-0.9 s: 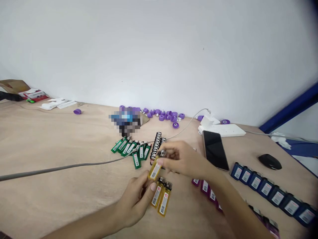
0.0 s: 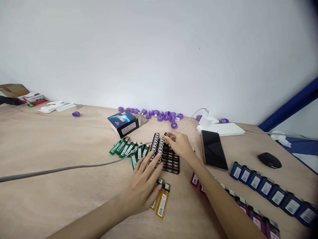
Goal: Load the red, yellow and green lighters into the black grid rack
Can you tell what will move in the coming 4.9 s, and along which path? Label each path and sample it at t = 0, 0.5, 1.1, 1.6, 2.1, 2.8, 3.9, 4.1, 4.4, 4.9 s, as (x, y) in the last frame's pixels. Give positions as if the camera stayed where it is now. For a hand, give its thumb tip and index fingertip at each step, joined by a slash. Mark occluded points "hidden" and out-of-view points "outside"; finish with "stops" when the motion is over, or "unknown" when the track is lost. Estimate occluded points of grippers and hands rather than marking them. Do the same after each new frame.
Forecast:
yellow lighter: (156, 199) (156, 199) (156, 199) (156, 199) (156, 199) hidden (175, 136) (166, 132) (166, 133) (164, 136)
left hand: (156, 183)/(164, 165) (157, 183)/(163, 166) (157, 184)/(163, 168) (155, 196)/(165, 181) (152, 215)/(170, 180) (160, 221)/(169, 182) (154, 186)/(161, 165) (153, 182)/(161, 165) (151, 182)/(161, 167) (151, 183)/(160, 171)
right hand: (165, 137)/(165, 140) (165, 136)/(166, 142) (164, 138)/(163, 144) (179, 130)/(173, 131) (171, 178)/(170, 187) (159, 184)/(158, 191) (176, 129)/(179, 135) (167, 130)/(168, 133) (164, 133)/(165, 137) (165, 136)/(165, 141)

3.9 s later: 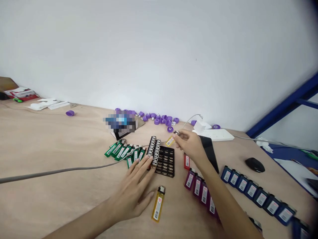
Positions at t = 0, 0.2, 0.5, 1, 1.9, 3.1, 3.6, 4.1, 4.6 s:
yellow lighter: (171, 140) (163, 136) (163, 136) (160, 139) stops
yellow lighter: (158, 204) (158, 204) (158, 204) (158, 204) (158, 204) (181, 157) stops
left hand: (149, 189)/(157, 168) (148, 184)/(157, 167) (147, 185)/(157, 170) (147, 185)/(156, 173) (149, 188)/(152, 183) (150, 189)/(154, 179) (150, 190)/(153, 181) (147, 190)/(155, 174) (141, 189)/(150, 170)
right hand: (172, 133)/(175, 139) (163, 133)/(164, 137) (161, 136)/(161, 140) (162, 139)/(162, 145) (162, 176)/(163, 174) (178, 152)/(181, 149) (180, 152)/(184, 148) (140, 235)/(144, 236) (146, 225)/(146, 227)

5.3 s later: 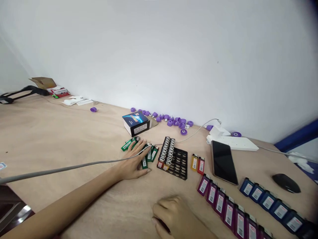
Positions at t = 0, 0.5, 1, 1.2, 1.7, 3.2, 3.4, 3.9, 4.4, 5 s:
green lighter: hidden hidden (147, 189) (149, 192) (148, 190) (179, 191) (190, 185) (191, 186) (183, 167) (176, 166)
green lighter: hidden hidden (141, 181) (144, 187) (143, 185) (161, 184) (154, 178) (158, 180) (162, 179) (162, 179)
green lighter: hidden hidden (138, 175) (140, 181) (139, 180) (156, 179) (151, 174) (154, 182) (158, 180) (158, 180)
green lighter: hidden hidden hidden hidden (133, 179) (153, 180) (148, 174) (152, 181) (156, 180) (156, 180)
left hand: (150, 170)/(151, 147) (147, 173)/(153, 152) (142, 199)/(156, 177) (143, 205)/(152, 176) (138, 191)/(134, 168) (173, 181)/(167, 177) (166, 173)/(160, 173) (167, 182)/(163, 181) (162, 182)/(172, 159) (162, 183)/(171, 159)
right hand: (157, 221)/(158, 223) (156, 222)/(157, 222) (158, 208)/(159, 214) (161, 194)/(161, 203) (151, 189)/(150, 186) (179, 181)/(175, 180) (189, 175)/(185, 176) (194, 171)/(185, 177) (183, 168)/(182, 161) (176, 165)/(174, 156)

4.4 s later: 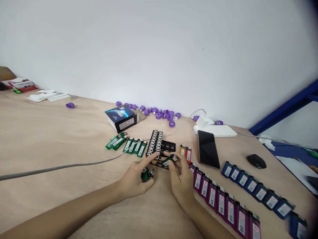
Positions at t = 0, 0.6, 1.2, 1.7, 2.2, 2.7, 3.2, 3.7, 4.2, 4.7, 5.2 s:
green lighter: (170, 160) (163, 159) stops
green lighter: (150, 174) (150, 174) (146, 173) (152, 202) (164, 179) (164, 180) (166, 182) (178, 173) (179, 158) (169, 156) (169, 155)
green lighter: (145, 176) (145, 175) (141, 175) (146, 187) (144, 190) (151, 189) (153, 192) (150, 189) (155, 180) stops
green lighter: (144, 176) (143, 176) (140, 176) (144, 197) (140, 201) (147, 191) (149, 194) (146, 191) (153, 182) stops
left hand: (149, 177)/(159, 153) (150, 178)/(158, 153) (152, 176)/(152, 163) (159, 182)/(164, 167) (162, 179)/(161, 188) (169, 193)/(162, 201) (171, 203)/(162, 201) (160, 186)/(162, 176) (159, 179)/(163, 153) (158, 182)/(162, 156) (158, 182)/(163, 156)
right hand: (170, 160)/(169, 154) (163, 158)/(162, 150) (162, 162)/(164, 155) (159, 188)/(155, 181) (170, 174)/(165, 171) (166, 173)/(162, 175) (165, 172)/(164, 178) (185, 163)/(180, 168) (179, 157)/(182, 154) (170, 154)/(168, 154) (170, 154)/(168, 153)

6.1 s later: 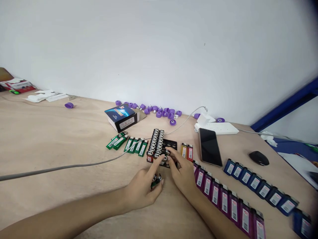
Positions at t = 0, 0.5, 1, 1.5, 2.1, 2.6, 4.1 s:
green lighter: (156, 180) (155, 180) (161, 203) (162, 194) (167, 185) (167, 182) (184, 185)
green lighter: (154, 183) (153, 182) (152, 207) (151, 202) (152, 204) (151, 202) (148, 195)
left hand: (160, 182)/(163, 154) (159, 180)/(161, 153) (171, 197)/(173, 199) (173, 193)/(175, 192) (176, 197)/(181, 200) (173, 193)/(178, 191) (158, 172)/(166, 182)
right hand: (168, 156)/(164, 148) (172, 157)/(167, 150) (173, 180)/(169, 177) (168, 177)/(165, 177) (165, 175)/(165, 177) (167, 174)/(171, 167) (181, 165)/(180, 179)

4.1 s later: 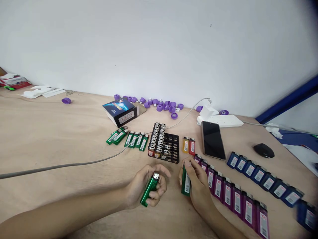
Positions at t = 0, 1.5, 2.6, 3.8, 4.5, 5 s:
green lighter: (187, 180) (175, 144) (167, 147) (168, 144) stops
green lighter: (150, 189) (155, 172) (156, 173) (161, 183) (166, 173) (167, 171)
left hand: (159, 167)/(168, 176) (163, 169)/(167, 149) (162, 172)/(164, 147) (170, 177)/(170, 163) (172, 177)/(171, 185) (173, 177)/(170, 183)
right hand: (184, 159)/(183, 173) (176, 145)/(176, 150) (172, 151)/(163, 146) (168, 168)/(168, 178) (169, 166)/(169, 173) (170, 164)/(170, 171)

